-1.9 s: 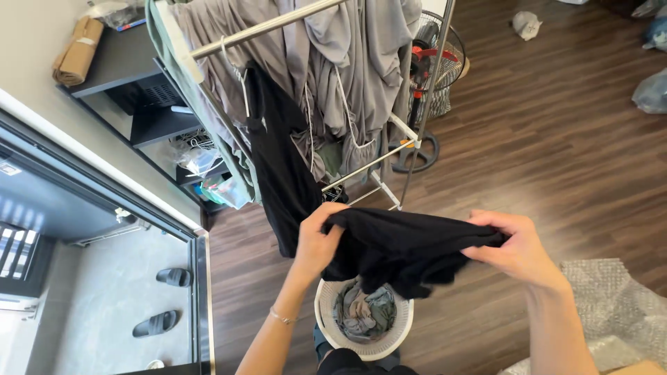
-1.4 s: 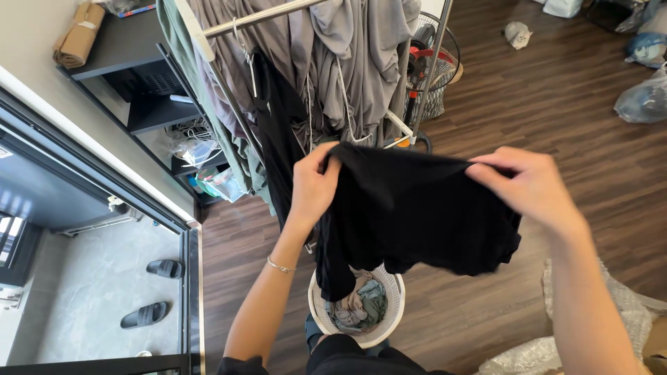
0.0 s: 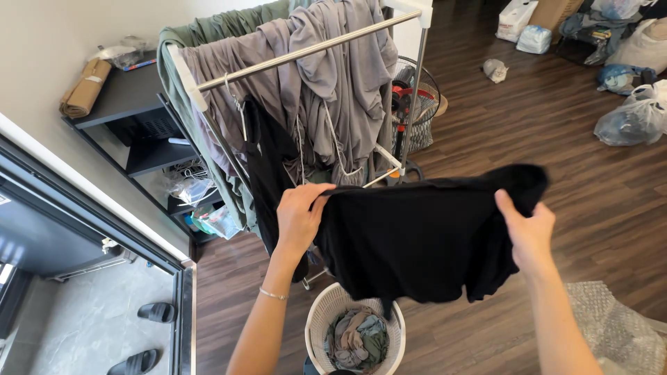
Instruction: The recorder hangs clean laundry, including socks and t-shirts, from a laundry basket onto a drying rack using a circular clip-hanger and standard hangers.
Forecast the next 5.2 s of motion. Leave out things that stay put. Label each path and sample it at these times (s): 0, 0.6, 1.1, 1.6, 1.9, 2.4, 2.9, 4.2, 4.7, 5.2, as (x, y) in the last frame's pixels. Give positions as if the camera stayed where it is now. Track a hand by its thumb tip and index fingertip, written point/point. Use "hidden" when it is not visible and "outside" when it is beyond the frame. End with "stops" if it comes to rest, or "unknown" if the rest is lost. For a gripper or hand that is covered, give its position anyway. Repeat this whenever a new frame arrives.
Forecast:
black t-shirt with grey label: (422, 237) (387, 238) (408, 236) (385, 230) (310, 266) (163, 316) (92, 290) (75, 194) (78, 208) (73, 208)
left hand: (327, 193)/(331, 183) (410, 228)/(398, 182) (352, 236)/(352, 221) (284, 237)/(278, 220) (214, 284)/(217, 277) (74, 326)/(76, 314) (50, 279)/(47, 266) (56, 203)/(56, 196) (34, 217)/(32, 215) (51, 210)/(53, 203)
right hand: (496, 195)/(500, 190) (426, 202)/(422, 188) (454, 205)/(456, 180) (450, 207)/(457, 178) (356, 221)/(361, 205) (233, 261)/(242, 240) (147, 281)/(161, 244) (80, 154)/(88, 152) (121, 170)/(128, 168) (96, 189)/(105, 190)

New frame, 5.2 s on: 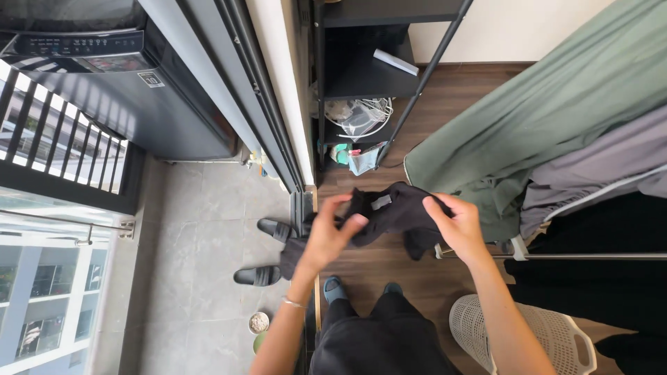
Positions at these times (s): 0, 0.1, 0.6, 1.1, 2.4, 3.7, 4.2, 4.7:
black t-shirt with grey label: (386, 219) (387, 213) (363, 163) (339, 156) (344, 156) (343, 152) stops
left hand: (359, 216)/(349, 197) (377, 221)/(358, 188) (351, 170)/(353, 172) (346, 169)/(345, 169) (351, 167)/(350, 167) (351, 162)/(350, 162) stops
right hand: (426, 202)/(425, 198) (407, 198)/(405, 195) (385, 138)/(378, 140) (374, 105)/(375, 97) (377, 96)/(376, 93) (370, 99)/(371, 96) (373, 97)/(372, 93) (367, 101)/(365, 100)

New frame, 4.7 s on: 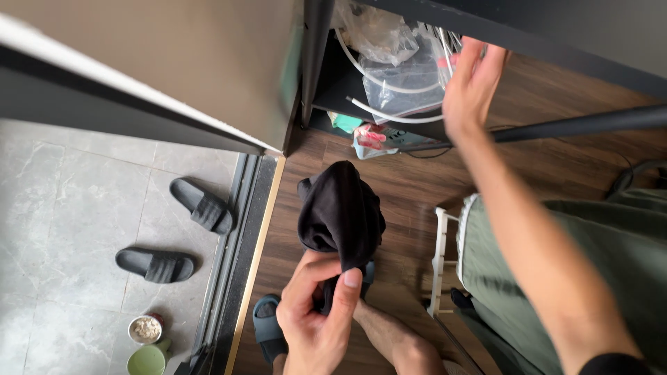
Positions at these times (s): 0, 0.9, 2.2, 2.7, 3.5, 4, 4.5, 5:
right hand: (468, 42)/(460, 37) outside unknown

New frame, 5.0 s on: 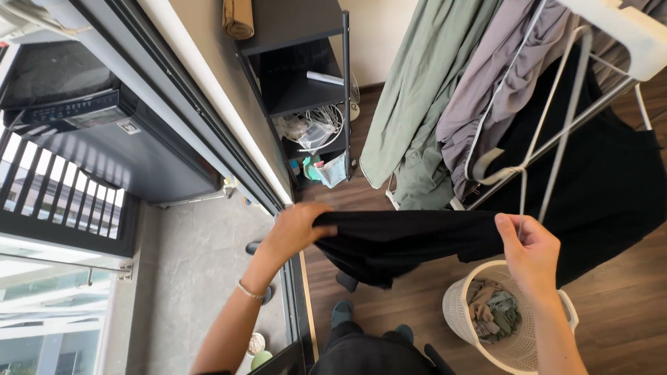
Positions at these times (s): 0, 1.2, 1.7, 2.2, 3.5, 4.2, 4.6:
black t-shirt with grey label: (401, 242) (348, 230) (368, 218) (404, 246) (409, 240) (408, 239) (414, 243)
white wire hanger: (544, 146) (445, 266) (416, 263) (408, 284) hidden hidden (437, 197)
left hand: (332, 224)/(329, 209) (364, 179)/(352, 185) (373, 175)/(362, 183) (416, 208)/(417, 205) (412, 257)/(391, 259) (387, 208)/(374, 208) (370, 257)/(362, 254)
right hand: (499, 219)/(495, 221) (486, 301)/(469, 286) (454, 297)/(440, 283) (406, 266)/(399, 268) (435, 261)/(431, 266) (439, 272)/(436, 271) (463, 267)/(461, 272)

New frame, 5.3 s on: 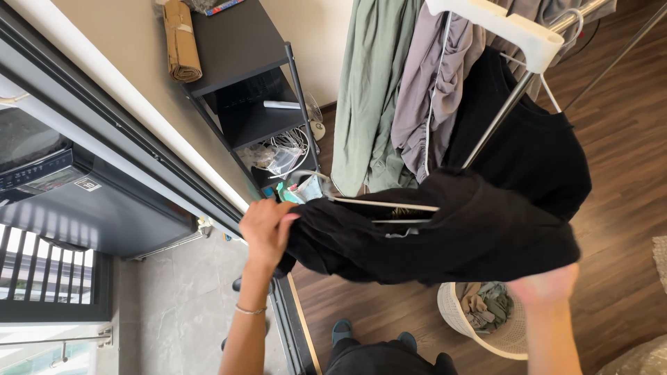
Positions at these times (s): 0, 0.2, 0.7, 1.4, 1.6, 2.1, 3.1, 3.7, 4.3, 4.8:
black t-shirt with grey label: (427, 237) (417, 237) (350, 257) (352, 273) (352, 271) (368, 261) (416, 268) (393, 238) (409, 261) (429, 242)
white wire hanger: (370, 206) (342, 188) (383, 204) (370, 224) (399, 228) (365, 210) (389, 199) (411, 192) (454, 188) (443, 187)
left hand: (304, 214)/(295, 208) (283, 204)/(277, 201) (316, 203)/(308, 198) (303, 220)/(295, 212) (328, 220)/(319, 210) (301, 218)/(293, 210) (335, 220)/(324, 208) (354, 211)/(345, 198) (314, 200)/(299, 192) (343, 219)/(318, 224)
right hand: (555, 230)/(521, 209) (536, 238)/(508, 226) (428, 256)/(429, 245) (424, 259)/(416, 237) (388, 268)/(378, 240) (455, 244)/(449, 237) (498, 217)/(495, 183) (465, 204)/(463, 190) (536, 210)/(545, 209) (581, 184)/(594, 172)

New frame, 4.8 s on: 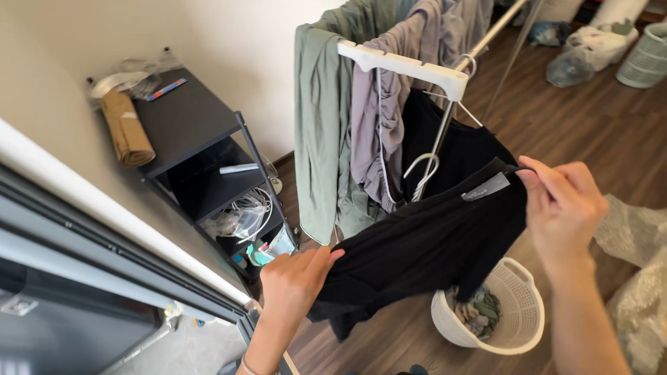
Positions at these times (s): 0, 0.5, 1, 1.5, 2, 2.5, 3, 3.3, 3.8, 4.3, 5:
black t-shirt with grey label: (422, 250) (367, 248) (362, 275) (443, 310) outside outside outside (641, 123) (614, 98) (533, 130) (470, 152)
white wire hanger: (419, 200) (391, 209) (398, 235) (473, 249) outside outside outside (625, 50) (576, 37) (507, 55) (478, 77)
left hand: (340, 252)/(319, 263) (305, 247)/(295, 248) (292, 240)/(289, 244) (386, 245)/(383, 221) (631, 298)/(606, 285) outside (619, 134)/(596, 111) (564, 176)/(524, 162) (594, 159)/(548, 149) (531, 170)/(516, 171) (502, 200)/(488, 196)
right hand: (517, 172)/(522, 160) (460, 225)/(470, 192) (463, 239)/(465, 237) (559, 284)/(555, 288) outside outside outside outside (646, 54)/(640, 74) (567, 65)/(557, 84) (551, 187)/(521, 165)

